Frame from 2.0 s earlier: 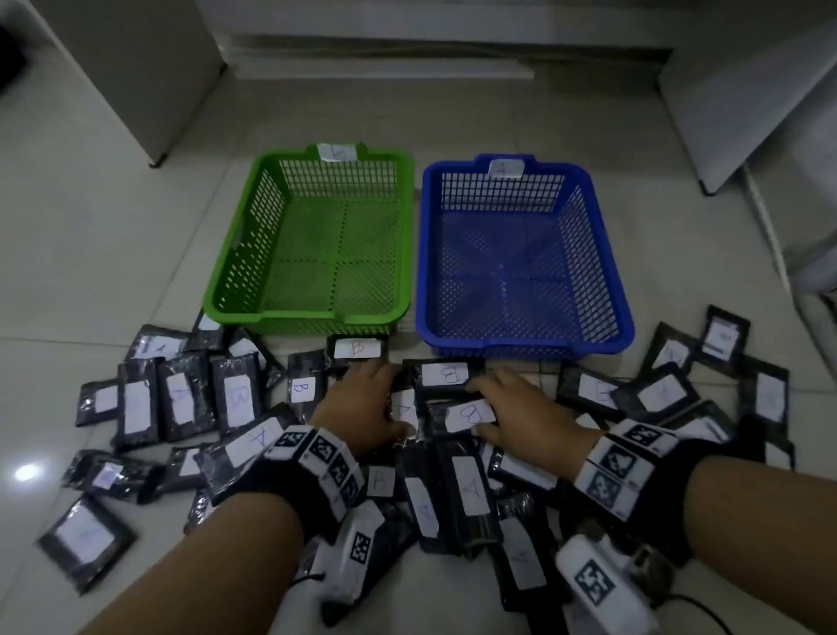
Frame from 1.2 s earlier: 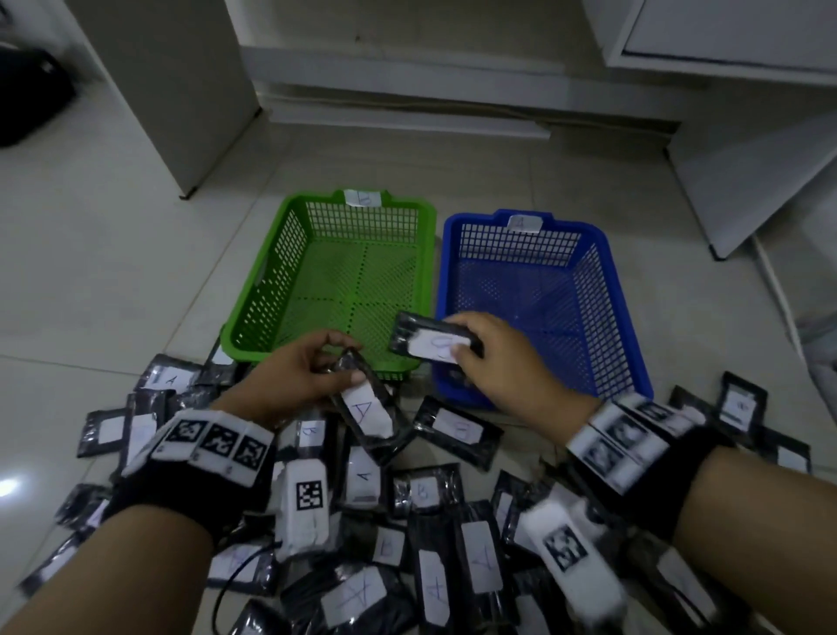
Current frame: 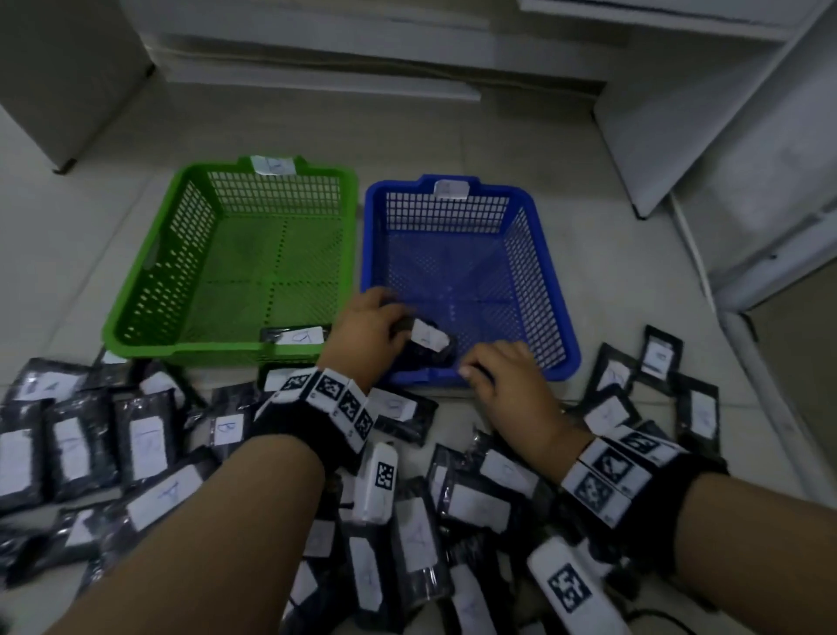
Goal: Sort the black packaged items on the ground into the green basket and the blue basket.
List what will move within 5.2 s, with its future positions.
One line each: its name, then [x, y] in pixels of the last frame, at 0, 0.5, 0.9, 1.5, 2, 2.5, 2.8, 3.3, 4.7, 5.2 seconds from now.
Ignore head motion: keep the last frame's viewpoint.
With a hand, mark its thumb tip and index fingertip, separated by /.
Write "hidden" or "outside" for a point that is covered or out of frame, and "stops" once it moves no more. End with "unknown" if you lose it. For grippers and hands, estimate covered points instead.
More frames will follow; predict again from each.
black packet labelled B: [398, 411] [398, 411] [385, 424] [275, 290] [270, 330] [283, 329] [283, 329] hidden hidden hidden
small black packet labelled B: [359, 473] [359, 473] [356, 470] [191, 292] hidden hidden hidden hidden hidden hidden
black packet with red B label: [285, 380] [285, 380] [285, 380] [285, 380] [285, 380] [285, 380] [290, 388] [212, 346] [271, 324] [271, 324]
black packet labelled B: [230, 423] [230, 423] [230, 423] [230, 423] [230, 423] [230, 423] [234, 420] [141, 359] [181, 324] [181, 324]
left hand: [402, 335]/[410, 315] [355, 486]/[356, 443] [346, 485]/[354, 452] [155, 288]/[170, 267] [173, 326]/[193, 304] [225, 421]/[208, 404] [251, 443]/[212, 397] [120, 340]/[110, 303] [132, 489]/[153, 449] [142, 565]/[171, 457]
right hand: [463, 367]/[467, 376] [406, 439]/[405, 411] [401, 448]/[399, 402] [287, 303]/[280, 261] [293, 322]/[272, 306] [286, 383]/[331, 379] [277, 400]/[313, 389] [236, 334]/[240, 309] [265, 454]/[295, 427] [268, 465]/[285, 458]

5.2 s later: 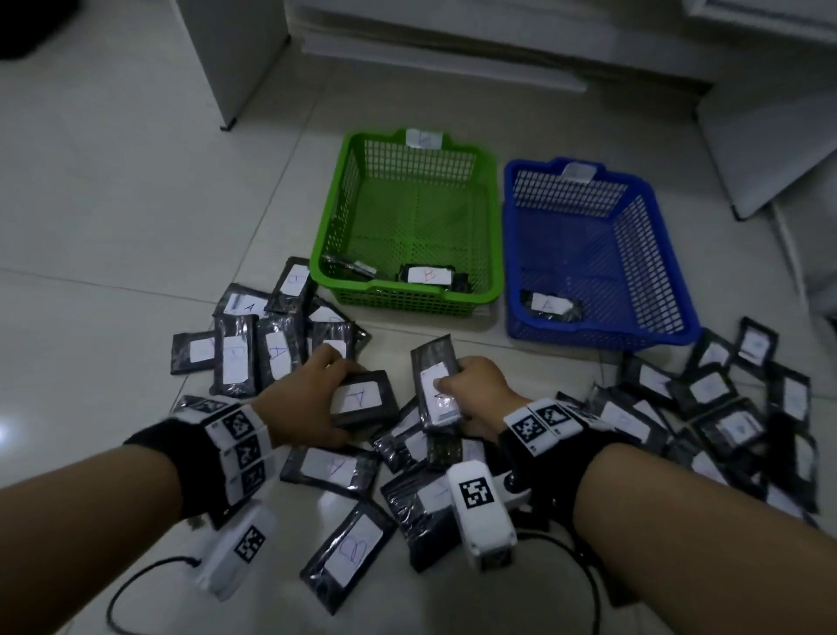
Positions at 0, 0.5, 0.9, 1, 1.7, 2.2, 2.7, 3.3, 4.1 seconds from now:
black packet labelled A: [437, 382] [609, 268] [608, 296] [603, 304] [603, 313] stops
black packet labelled A: [360, 397] [538, 273] [567, 305] [562, 309] [552, 314] stops
black packet labelled B: hidden [628, 434] [628, 434] [628, 434] [628, 434] [646, 420] [530, 311] [382, 233] [369, 253]
black packet labelled B: [651, 380] [651, 380] [651, 380] [651, 380] [651, 380] [646, 395] [608, 332] [442, 235] [449, 249]
left hand: [356, 443]/[364, 370] [541, 314]/[543, 245] [554, 320]/[565, 284] [550, 321]/[561, 287] [616, 415]/[592, 380] [614, 412]/[598, 404] [481, 301]/[492, 297] [365, 246]/[357, 227] [406, 410]/[396, 392]
right hand: [436, 387]/[441, 385] [628, 267]/[616, 266] [631, 287]/[628, 283] [626, 296]/[621, 293] [696, 393]/[688, 377] [656, 404]/[661, 377] [605, 323]/[615, 313] [465, 244]/[459, 225] [473, 400]/[462, 394]

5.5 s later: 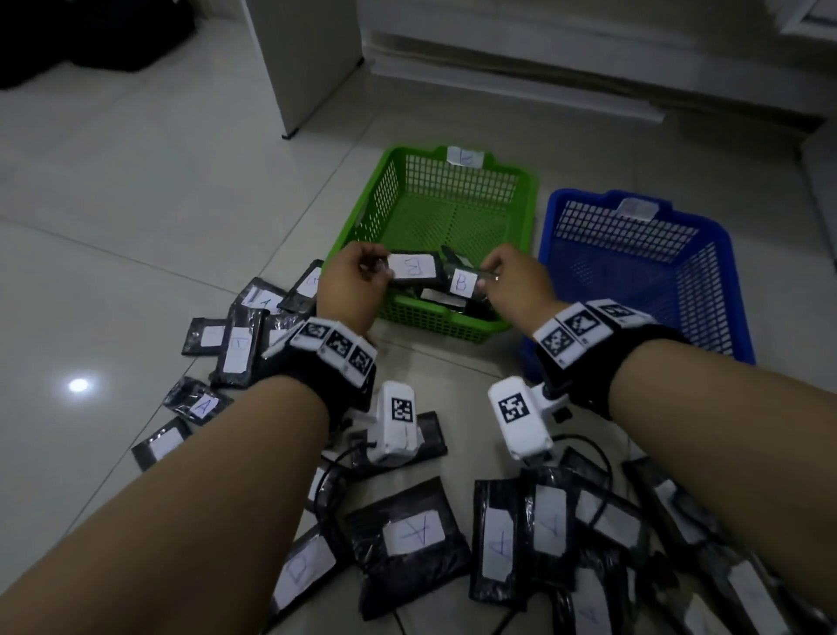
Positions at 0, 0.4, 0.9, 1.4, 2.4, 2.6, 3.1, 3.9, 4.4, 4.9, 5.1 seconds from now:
black packet labelled B: [421, 437] [421, 437] [413, 447] [462, 357] [490, 288] [492, 292] [492, 292] hidden hidden hidden hidden
black packet labelled A: [497, 541] [497, 541] [497, 541] [523, 413] [575, 358] [586, 364] [586, 364] [586, 364] [586, 364] [586, 364] hidden
glossy black packet labelled A: [549, 521] [549, 521] [549, 521] [549, 521] [549, 521] [549, 521] [545, 518] [465, 361] [450, 320] [614, 326] [604, 364]
black packet with white label: hidden hidden hidden [601, 516] [601, 516] [601, 516] [597, 512] [483, 289] [461, 277] hidden hidden
left hand: [387, 270]/[387, 255] [384, 301]/[385, 283] [403, 478]/[402, 418] [456, 377]/[453, 322] [499, 305]/[471, 283] [494, 326]/[485, 298] [553, 517]/[538, 463] [447, 334]/[436, 310] [443, 310]/[429, 286] [600, 320]/[607, 294] [598, 350]/[609, 339]
right hand: [481, 283]/[483, 274] [485, 321]/[474, 309] [485, 522]/[476, 463] [540, 363]/[534, 359] [599, 355]/[588, 360] [601, 366]/[593, 378] [599, 534]/[598, 480] [496, 294]/[498, 273] [487, 284]/[482, 268] [661, 387]/[654, 394] [676, 417]/[665, 404]

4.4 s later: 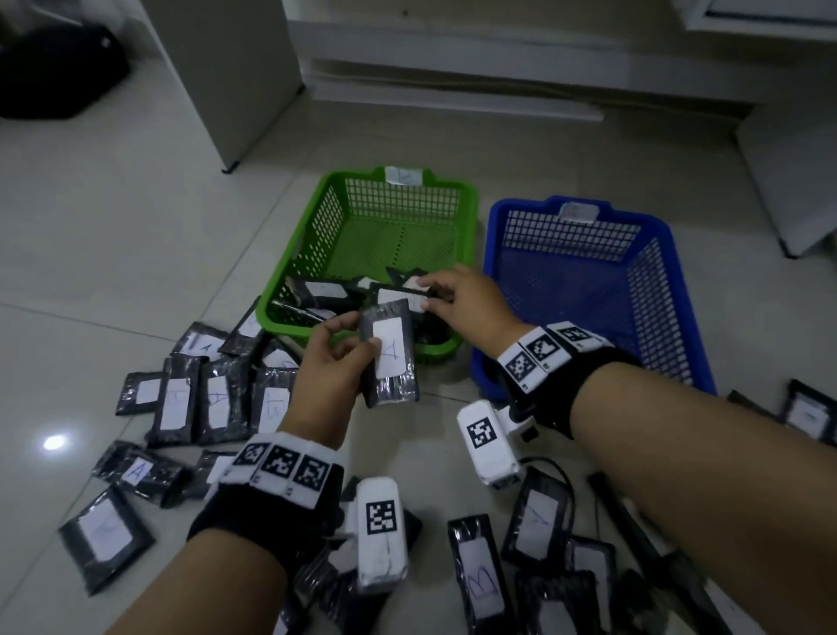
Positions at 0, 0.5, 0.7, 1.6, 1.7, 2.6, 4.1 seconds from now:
glossy black packet labelled A: [390, 350] [558, 337] [558, 375] [564, 386] stops
black packet labelled A: [538, 520] [538, 520] [538, 520] [551, 522] [556, 510] [567, 324] [536, 340]
black packet labelled A: hidden hidden hidden [687, 484] [681, 476] [622, 347] [609, 368]
black packet labelled B: hidden [645, 511] [645, 511] [645, 511] [645, 511] [645, 511] [645, 533]
left hand: [380, 341]/[365, 316] [545, 332]/[548, 305] [550, 361]/[561, 349] [580, 501]/[548, 475] [580, 479]/[558, 474] [562, 321]/[550, 304] [618, 510]/[601, 485]
right hand: [429, 307]/[424, 289] [614, 395]/[609, 402] [633, 424]/[622, 411] [652, 509]/[689, 464] [664, 508]/[679, 463] [647, 368]/[639, 355] [709, 621]/[728, 577]

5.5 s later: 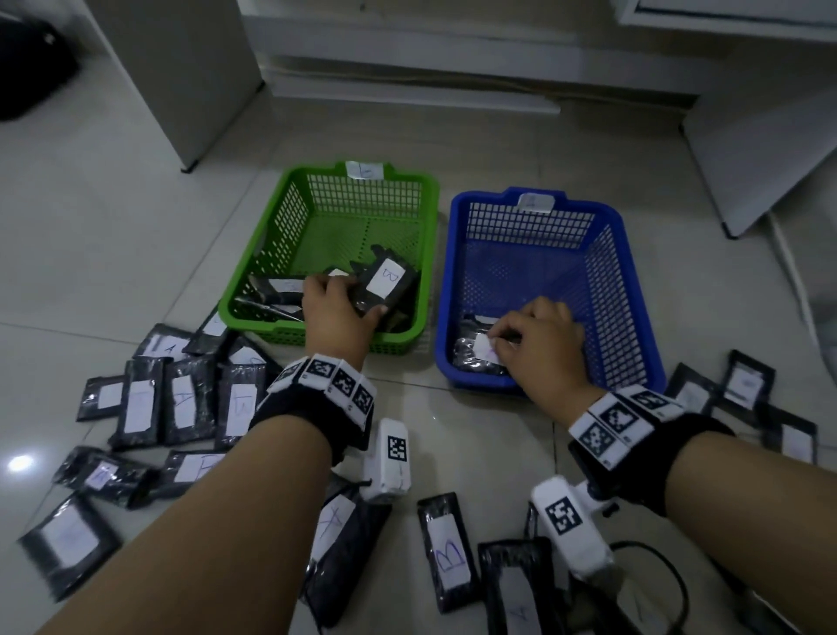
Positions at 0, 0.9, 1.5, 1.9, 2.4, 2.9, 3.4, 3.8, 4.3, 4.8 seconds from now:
black packet labelled B: [691, 393] [691, 393] [691, 403] [725, 416] [496, 285] [368, 263] [373, 267] stops
black packet with printed A label: [754, 499] [754, 499] [765, 499] [773, 506] [557, 335] [493, 327] [493, 340] [486, 344] stops
black packet labelled A: hidden hidden hidden hidden hidden hidden hidden hidden [738, 571] [705, 541]
black packet labelled A: [834, 542] [834, 542] [834, 542] [834, 542] [834, 542] [834, 542] [834, 542] [834, 542] [820, 545] [824, 491]
left hand: [383, 306]/[350, 281] [667, 445]/[681, 434] [685, 439]/[678, 381] [692, 424]/[696, 390] [491, 308]/[490, 291] [375, 291]/[363, 270] [386, 308]/[369, 277] [604, 402]/[617, 388] [771, 592]/[743, 519] [729, 538]/[695, 523]
right hand: [495, 342]/[493, 337] [718, 488]/[747, 443] [729, 494]/[748, 449] [759, 478]/[762, 443] [571, 331]/[594, 319] [511, 343]/[517, 316] [527, 355]/[526, 321] [700, 472]/[686, 440] [762, 558]/[813, 529] [797, 517]/[807, 493]

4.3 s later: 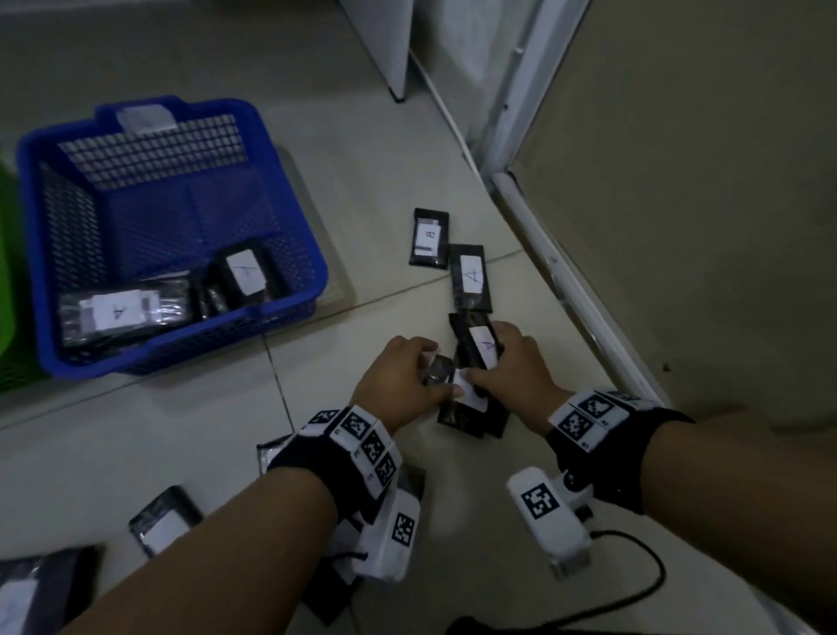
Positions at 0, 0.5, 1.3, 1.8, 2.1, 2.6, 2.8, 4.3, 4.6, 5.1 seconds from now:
black packet labelled A: [458, 389] [432, 380] [194, 258] [217, 259] [212, 257] [204, 254] stops
black packet labelled A: [479, 343] [449, 305] [237, 241] [252, 263] [256, 264] stops
black packet with printed B label: [428, 237] [428, 237] [428, 237] [428, 237] [428, 237] [430, 236] [430, 242] outside outside outside
black packet labelled A: [469, 275] [469, 275] [469, 275] [469, 275] [469, 275] [469, 276] [471, 278] [116, 271] stops
left hand: [460, 397]/[440, 350] [426, 373]/[409, 374] [157, 264]/[97, 209] [194, 265]/[182, 245] [282, 247]/[288, 235] [436, 253]/[413, 224] [442, 259]/[415, 243] outside outside [108, 399]/[128, 380]
right hand: [455, 374]/[490, 329] [442, 335]/[460, 308] [252, 248]/[253, 212] [282, 271]/[262, 266] [402, 266]/[380, 260] [462, 292]/[497, 264] [458, 291]/[485, 280] [121, 265]/[127, 256] [129, 308]/[127, 281] [337, 441]/[327, 411]

